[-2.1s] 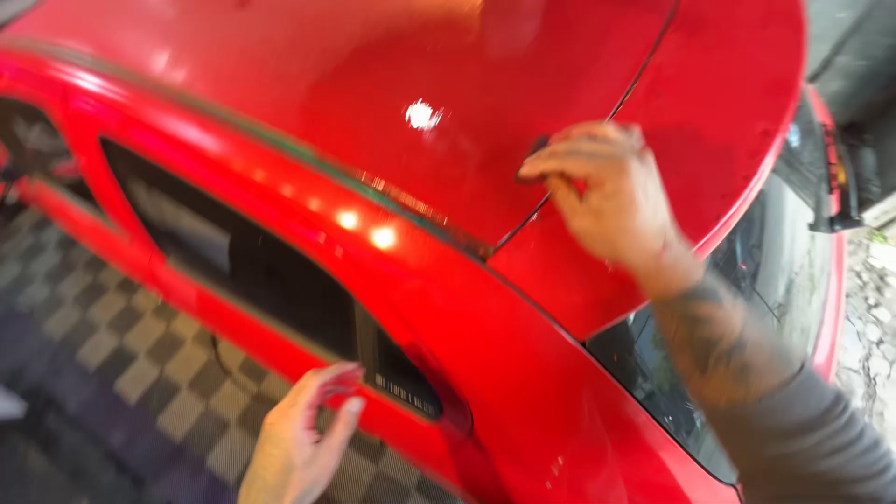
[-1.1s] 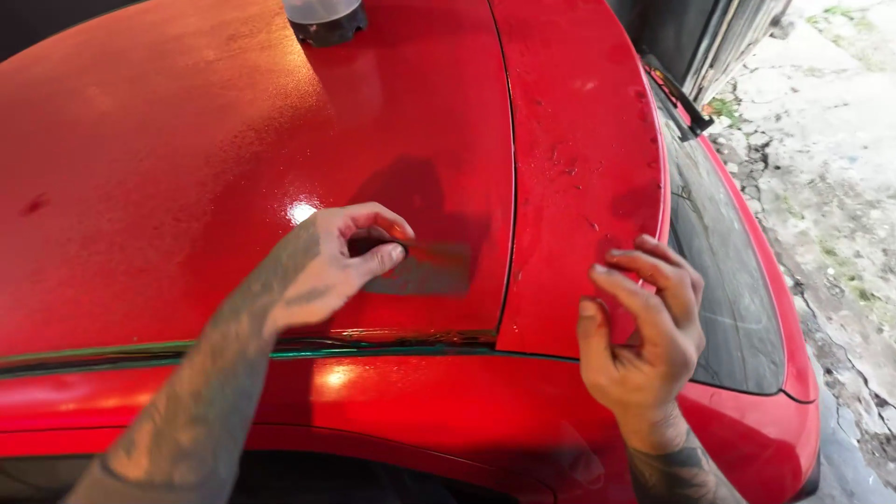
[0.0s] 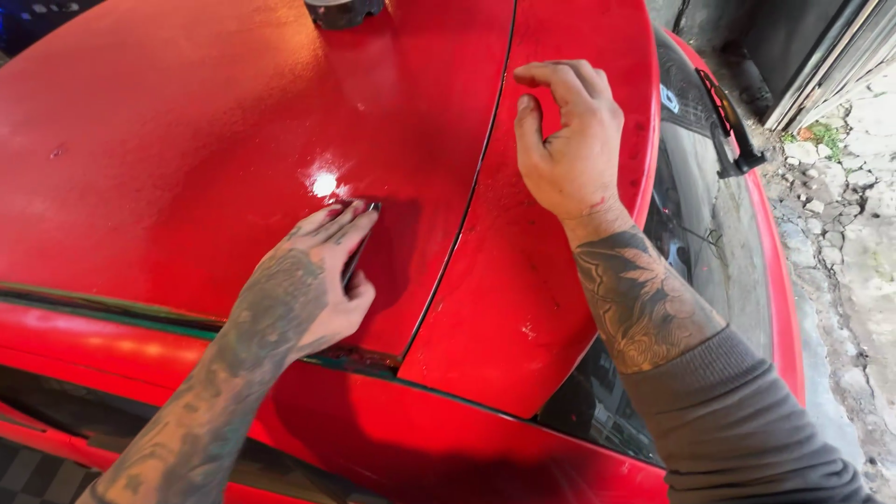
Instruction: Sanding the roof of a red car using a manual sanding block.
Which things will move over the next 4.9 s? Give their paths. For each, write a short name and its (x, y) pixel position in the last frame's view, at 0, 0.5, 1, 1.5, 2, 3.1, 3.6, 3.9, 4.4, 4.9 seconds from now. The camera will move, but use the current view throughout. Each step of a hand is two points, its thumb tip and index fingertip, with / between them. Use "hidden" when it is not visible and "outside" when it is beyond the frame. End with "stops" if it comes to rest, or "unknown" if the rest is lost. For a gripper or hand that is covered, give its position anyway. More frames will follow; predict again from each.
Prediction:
dark folded sandpaper piece: (358, 235) (403, 248) (424, 239) (433, 214) (467, 133) (389, 305) (425, 266) (420, 248) (428, 258) (436, 268)
left hand: (355, 275)/(362, 207) (376, 324)/(406, 258) (414, 327)/(437, 253) (432, 288)/(443, 226) (473, 192)/(479, 154) (398, 325)/(418, 299) (404, 269)/(427, 240) (384, 243)/(411, 219) (403, 265)/(421, 239) (411, 263)/(419, 250)
right hand: (529, 99)/(522, 73) (543, 106)/(529, 91) (549, 117)/(532, 103) (538, 102)/(549, 108) unknown

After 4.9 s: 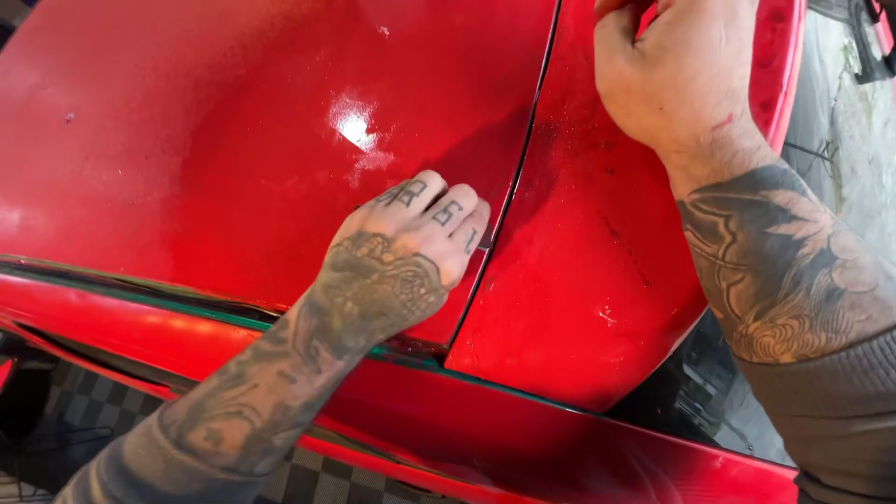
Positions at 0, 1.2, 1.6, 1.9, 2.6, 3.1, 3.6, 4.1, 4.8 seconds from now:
dark folded sandpaper piece: (484, 241) hidden hidden (493, 218) (472, 264) (430, 279) (399, 276) (363, 274) (374, 259)
left hand: (452, 235)/(463, 216) (449, 259)/(455, 236) (462, 219)/(471, 198) (467, 216)/(481, 195) (453, 250)/(454, 239) (427, 298)/(462, 247) (470, 226)/(490, 190) (432, 314)/(445, 277) (443, 296)/(443, 281)
right hand: (639, 24)/(623, 21) (663, 13)/(637, 14) (644, 32)/(621, 29) (644, 33)/(624, 33) (664, 21)/(638, 17) (666, 17)/(643, 18) (651, 18)/(634, 24) (644, 28)/(617, 30) (650, 21)/(621, 21)

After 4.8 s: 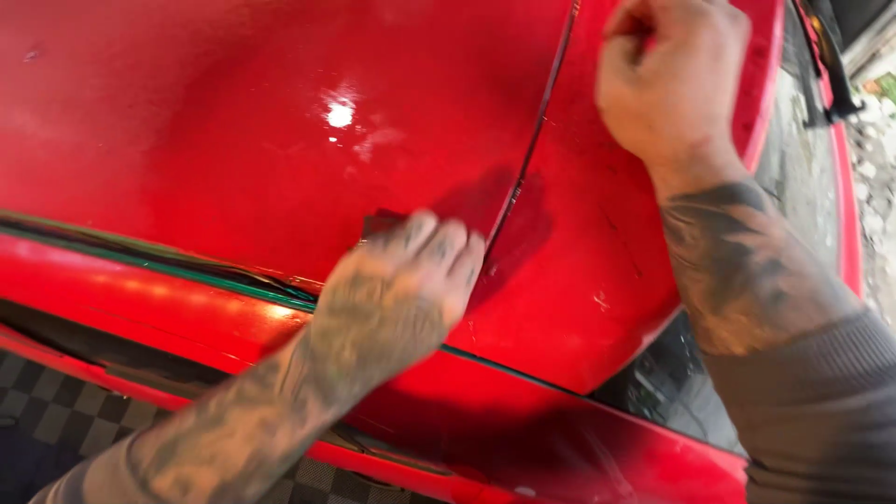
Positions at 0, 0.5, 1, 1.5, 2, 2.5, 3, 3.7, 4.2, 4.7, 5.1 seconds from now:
dark folded sandpaper piece: (385, 225) (379, 213) (373, 202) (312, 246) (350, 280) (349, 259) (348, 235) (352, 233) (370, 206) (477, 126) (545, 76)
left hand: (448, 266)/(450, 252) (497, 152)/(491, 162) (426, 263)/(435, 242) (386, 283)/(405, 236) (380, 287)/(390, 268) (414, 250)/(417, 240) (413, 265)/(423, 232) (430, 251)/(438, 231) (439, 249)/(443, 235) (488, 174)/(488, 175) (523, 85)/(541, 84)
right hand: (645, 44)/(622, 40) (600, 63)/(588, 63) (647, 29)/(641, 18) (665, 61)/(648, 58) (650, 71)/(630, 69) (647, 43)/(643, 46) (662, 35)/(641, 30) (639, 44)/(627, 44) (645, 36)/(626, 37) (693, 15)/(684, 6) (701, 19)/(695, 16)

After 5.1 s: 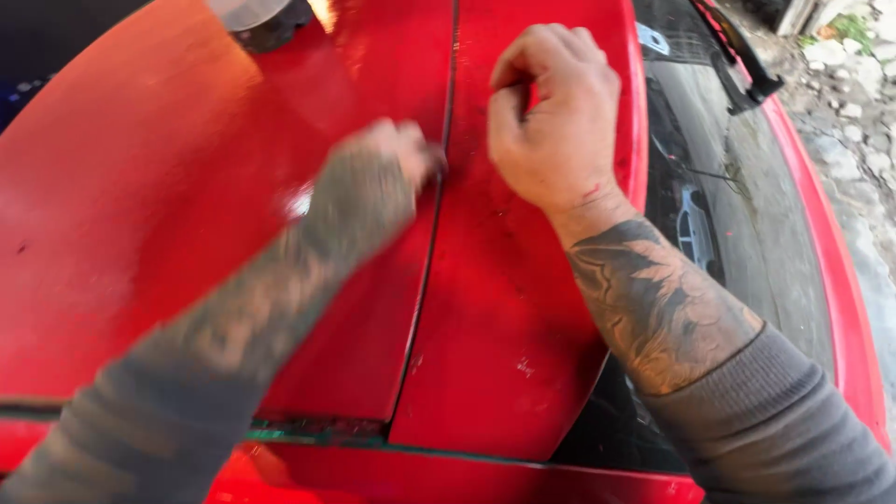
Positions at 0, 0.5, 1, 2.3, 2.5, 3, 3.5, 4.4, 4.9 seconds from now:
dark folded sandpaper piece: (435, 160) (428, 137) (332, 333) (313, 319) (345, 263) (418, 136) (290, 370) (298, 334) (305, 291)
left hand: (417, 173)/(435, 167) (411, 144)/(432, 136) (368, 398)/(395, 339) (359, 376)/(384, 322) (384, 198)/(398, 189) (401, 148)/(409, 146) (361, 405)/(340, 339) (25, 278)/(33, 238) outside/(18, 297)
right hand: (529, 86)/(518, 88) (527, 86)/(521, 90) (516, 101)/(512, 110) (488, 112)/(478, 121) (497, 112)/(486, 122) (519, 120)/(509, 122) (423, 202)/(406, 202) (296, 407)/(304, 315) (323, 382)/(328, 290)

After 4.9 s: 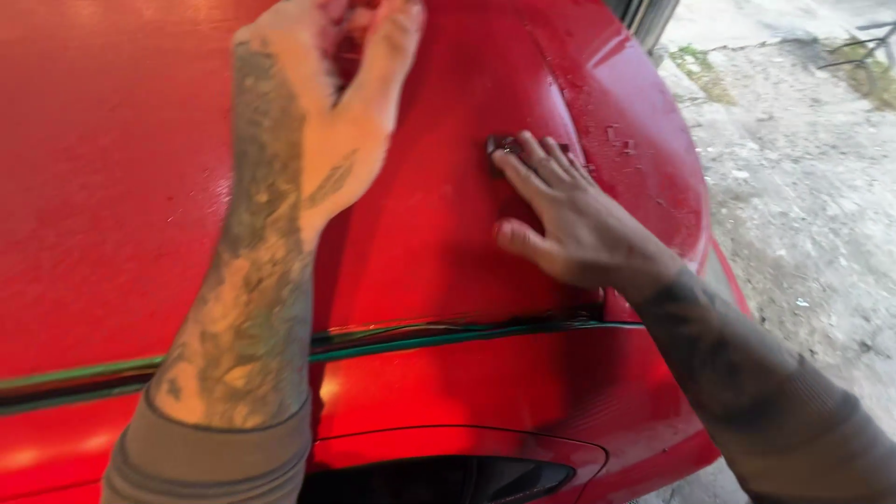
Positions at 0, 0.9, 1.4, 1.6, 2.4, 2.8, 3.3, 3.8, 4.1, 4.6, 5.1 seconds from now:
dark folded sandpaper piece: (507, 153) (493, 57) (515, 62) (513, 65) (460, 24) (434, 37) (463, 0) (477, 47) (507, 39) (439, 101) (453, 51)
left hand: outside outside outside outside (364, 0)/(361, 4) (362, 13)/(348, 9) outside (310, 22)/(310, 24) (344, 27)/(334, 32) (359, 36)/(352, 40) outside/(359, 12)
right hand: (515, 248)/(518, 158) (499, 140)/(507, 64) (521, 145)/(519, 63) (516, 131)/(505, 58) (476, 62)/(481, 14) (464, 108)/(441, 34) (482, 52)/outside (502, 114)/(471, 29) (529, 130)/(498, 43) (470, 161)/(454, 66) (476, 141)/(480, 58)

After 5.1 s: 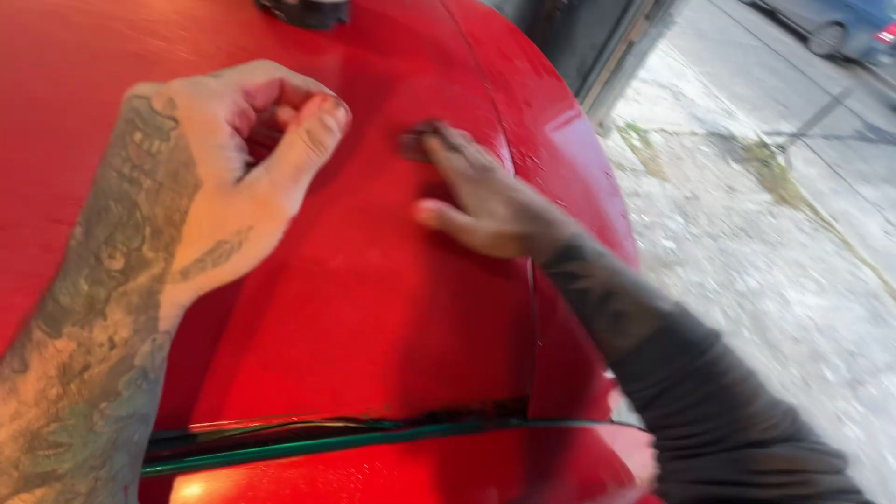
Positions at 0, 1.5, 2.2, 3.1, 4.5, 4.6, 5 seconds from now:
dark folded sandpaper piece: (421, 140) (394, 234) (453, 344) (493, 343) (303, 391) (427, 354) (393, 324)
left hand: (339, 102)/(332, 109) (294, 98)/(293, 86) (430, 140)/(401, 118) (425, 164)/(404, 142) (344, 112)/(327, 149) (332, 113)/(316, 159) (257, 50)/(267, 120)
right hand: (434, 228)/(447, 147) (398, 334)/(426, 226) (432, 470)/(459, 324) (459, 484)/(481, 339) outside/(370, 363) (393, 482)/(430, 346) (381, 437)/(412, 308)

